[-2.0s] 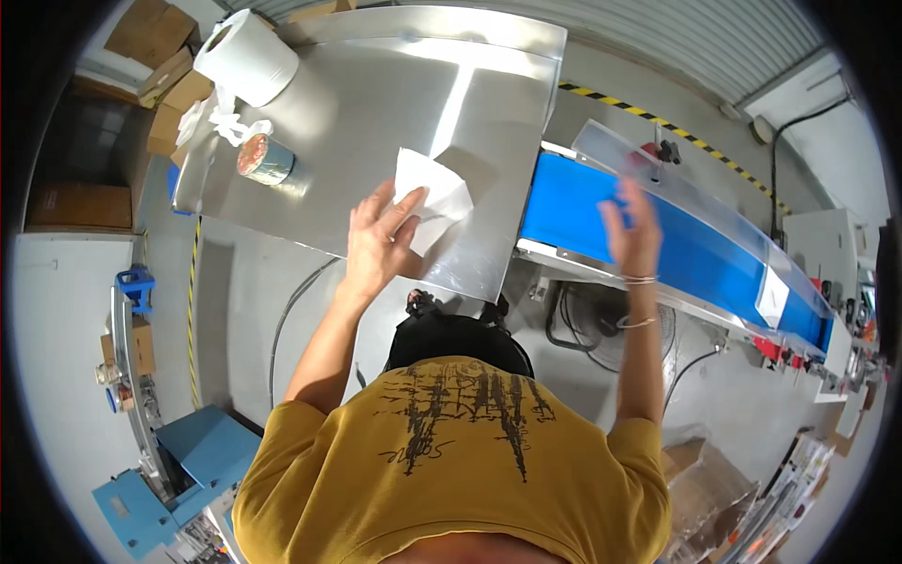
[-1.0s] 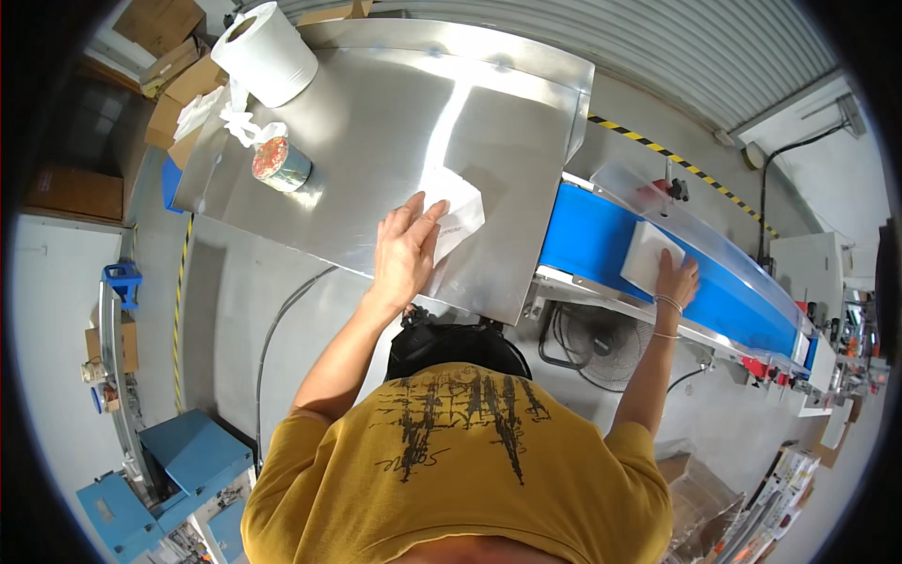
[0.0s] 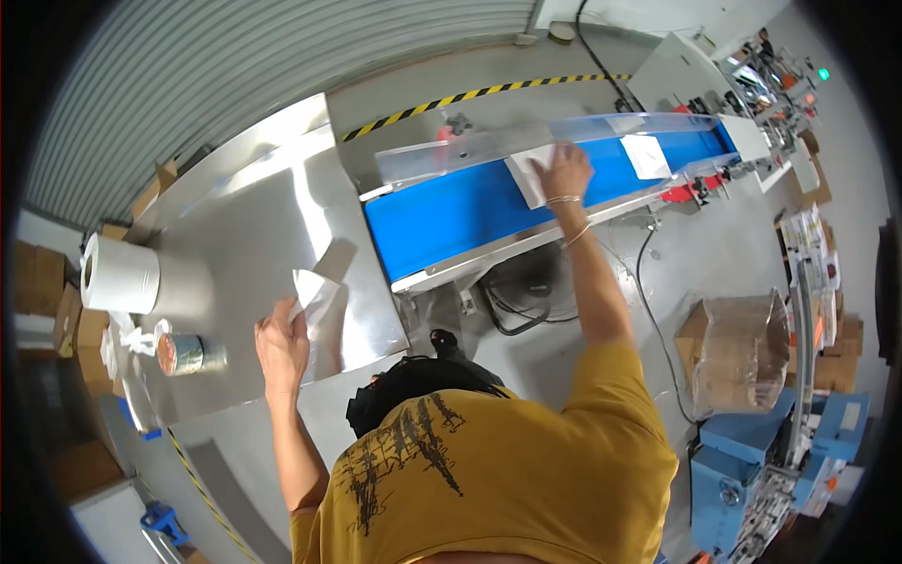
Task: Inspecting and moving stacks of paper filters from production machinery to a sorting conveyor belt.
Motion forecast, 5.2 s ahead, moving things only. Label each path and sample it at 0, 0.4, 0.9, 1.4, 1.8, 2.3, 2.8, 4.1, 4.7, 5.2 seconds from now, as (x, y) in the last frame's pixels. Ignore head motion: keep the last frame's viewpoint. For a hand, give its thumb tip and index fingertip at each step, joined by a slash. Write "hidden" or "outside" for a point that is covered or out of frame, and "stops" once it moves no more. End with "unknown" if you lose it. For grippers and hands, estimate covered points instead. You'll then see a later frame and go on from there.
small bundle of white filters: (533, 176) (718, 162) (718, 162) (718, 162) (718, 162) hidden hidden hidden hidden hidden
small bundle of white filters: (313, 296) (446, 277) (572, 164) (673, 180) (673, 180) hidden hidden hidden hidden hidden
left hand: (299, 317)/(294, 301) (396, 266)/(394, 241) (390, 278)/(384, 259) (412, 308)/(409, 302) (417, 291)/(416, 288) (509, 480)/(525, 473) outside outside/(575, 562) outside outside
right hand: (523, 161)/(540, 150) (425, 250)/(417, 254) (577, 158)/(594, 150) (553, 324)/(570, 318) (433, 421)/(446, 413) (403, 494)/(415, 492) (378, 543)/(383, 544) outside outside outside

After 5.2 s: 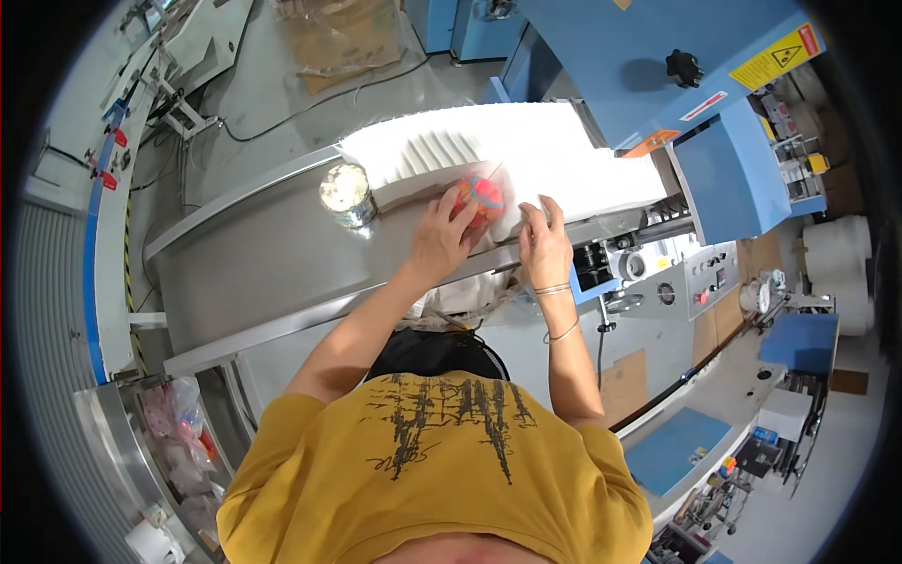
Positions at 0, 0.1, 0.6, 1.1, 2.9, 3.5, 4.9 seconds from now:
red can: (479, 204) (472, 218) (500, 219) (492, 213) (469, 219) stops
left hand: (478, 233)/(476, 202) (475, 247)/(472, 217) (502, 251)/(493, 223) (477, 242)/(467, 215) (361, 135)/(368, 146) (359, 138)/(368, 145) (349, 138)/(357, 142)
right hand: (526, 228)/(524, 209) (528, 227)/(526, 208) (533, 224)/(541, 209) (528, 216)/(555, 193) (339, 254)/(362, 213) (370, 251)/(380, 224) (383, 263)/(392, 244)

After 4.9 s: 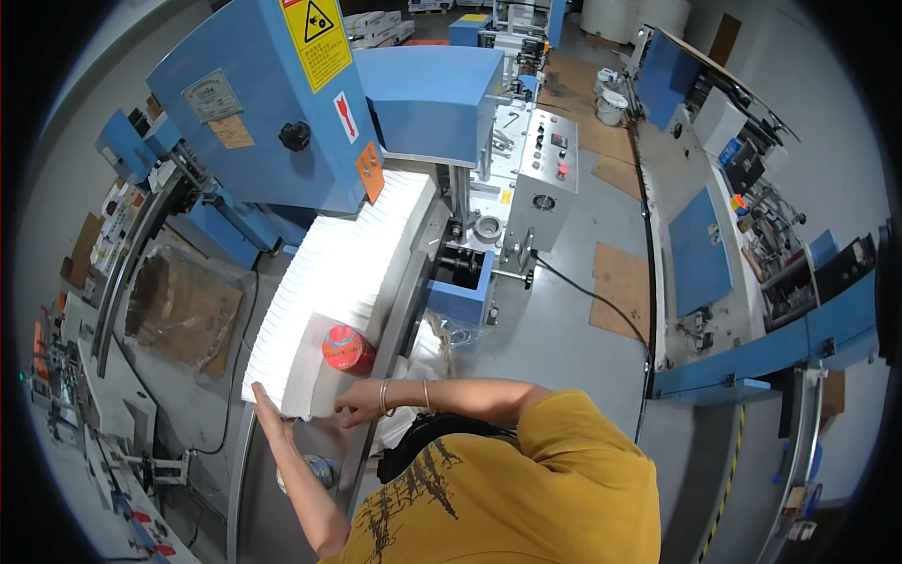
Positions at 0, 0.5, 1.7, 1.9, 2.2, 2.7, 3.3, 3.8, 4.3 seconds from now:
long stack of white paper filters: (299, 317) (295, 319) (305, 325) (306, 328) (306, 326) (305, 328) (303, 334) (281, 393) (270, 460)
left hand: (251, 384)/(262, 379) (253, 391)/(257, 392) (268, 396)/(267, 402) (264, 398)/(267, 395) (262, 397)/(267, 391) (260, 395)/(266, 391) (264, 379)/(272, 386) (251, 436)/(255, 441) (243, 503)/(243, 496)
right hand: (346, 428)/(340, 411) (348, 428)/(342, 412) (331, 234)/(331, 226) (327, 233)/(332, 226) (330, 228)/(333, 224) (332, 234)/(334, 232) (313, 259)/(334, 245) (279, 332)/(293, 313) (270, 409)/(292, 382)

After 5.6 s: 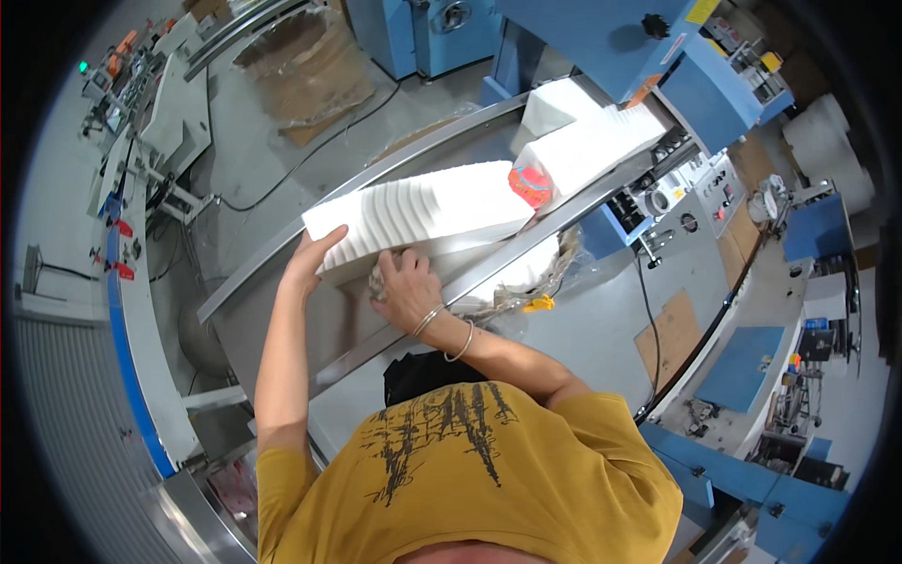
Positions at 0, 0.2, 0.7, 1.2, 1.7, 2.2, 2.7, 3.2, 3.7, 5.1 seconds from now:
long stack of white paper filters: (420, 216) (426, 214) (416, 225) (397, 227) (370, 262) (361, 268) (242, 362) (213, 530) (221, 548) (203, 547)
silver can with whitish top: (388, 279) (393, 256) (524, 130) (521, 127) (521, 127) (521, 127) (521, 127) hidden hidden hidden
left hand: (345, 229)/(334, 216) (340, 235)/(325, 222) (341, 236)/(323, 226) (333, 239)/(319, 228) (290, 292)/(281, 282) (319, 293)/(305, 280) (232, 419)/(218, 393) (225, 558)/(233, 548) outside (191, 501)/(183, 502)
right hand: (374, 306)/(391, 255) (388, 274)/(404, 210) (513, 118)/(522, 105) (462, 206)/(489, 209) (459, 199)/(450, 210) (410, 251)/(409, 226) (278, 320)/(273, 274) (188, 512)/(183, 496) (191, 520)/(188, 505) (181, 486)/(177, 493)

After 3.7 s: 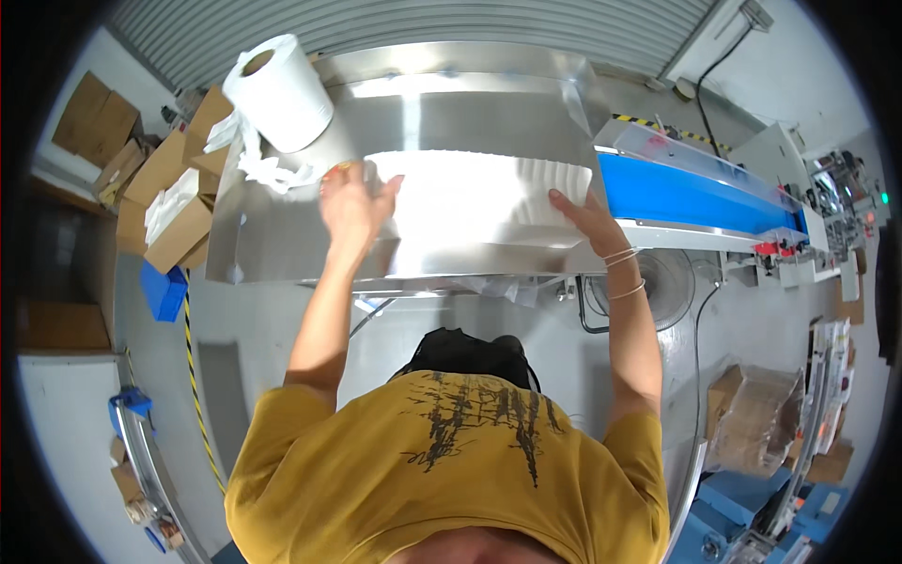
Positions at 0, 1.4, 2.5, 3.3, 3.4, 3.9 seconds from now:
long stack of white paper filters: (476, 195) (513, 194) (505, 193) (493, 190) (490, 191) (484, 190)
tin can with orange patterned lid: (342, 179) (359, 190) stops
small bundle of white filters: hidden (654, 191) (776, 198) stops
small bundle of white filters: hidden hidden (652, 191) (734, 185) stops
small bundle of white filters: hidden hidden hidden (635, 188) (626, 192) (794, 202)
left hand: (402, 181)/(358, 168) (582, 232)/(587, 210) (568, 220)/(568, 200) (562, 223)/(563, 203) (555, 221)/(556, 201) (556, 226)/(561, 206)
right hand: (554, 192)/(560, 183) (598, 214)/(588, 187) (592, 207)/(581, 193) (591, 198)/(582, 187) (616, 180)/(613, 183) (586, 209)/(576, 178)

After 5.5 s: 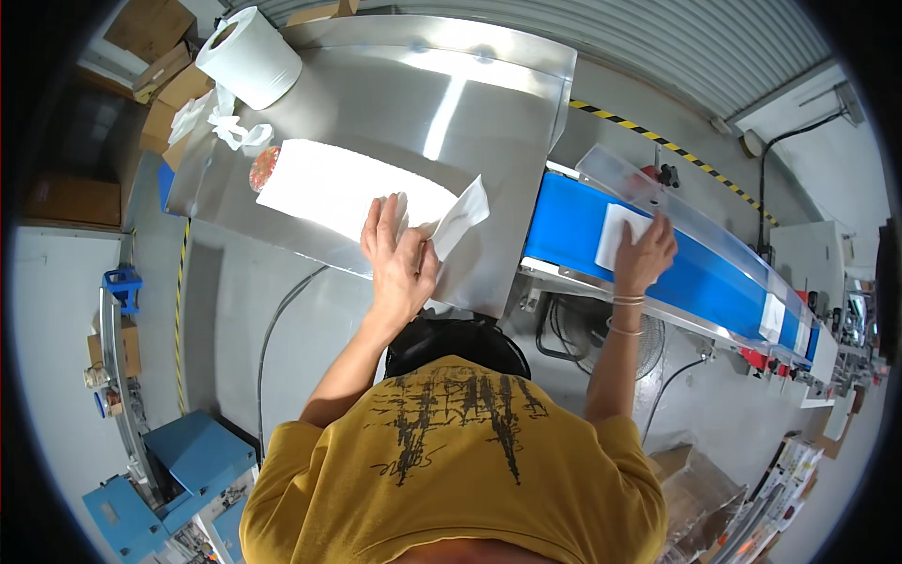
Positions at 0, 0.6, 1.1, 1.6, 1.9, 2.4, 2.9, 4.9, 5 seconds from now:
long stack of white paper filters: (355, 192) (355, 192) (355, 189) (352, 189) (353, 186) (344, 185) (339, 185) (332, 185) (332, 185)
small bundle of white filters: (622, 238) (792, 330) (792, 330) (792, 330) (792, 330) hidden hidden hidden hidden
small bundle of white filters: (459, 217) (448, 224) (453, 219) (507, 232) (630, 241) (707, 278) (707, 278) hidden hidden
small bundle of white filters: hidden hidden hidden hidden hidden (455, 221) (647, 252) hidden hidden
small bundle of white filters: hidden hidden hidden hidden hidden hidden hidden (514, 212) (587, 218)
left hand: (424, 245)/(426, 232) (435, 247)/(426, 241) (423, 249)/(427, 217) (420, 238)/(422, 218) (415, 234)/(420, 206) (415, 231)/(415, 203) (408, 232)/(415, 214) (364, 212)/(363, 189) (368, 215)/(370, 191)
right hand: (637, 221)/(659, 214) (464, 225)/(468, 223) (464, 217)/(471, 194) (536, 211)/(534, 207) (636, 235)/(660, 234) (468, 224)/(465, 195) (563, 223)/(587, 190) (534, 199)/(548, 197) (599, 209)/(611, 215)

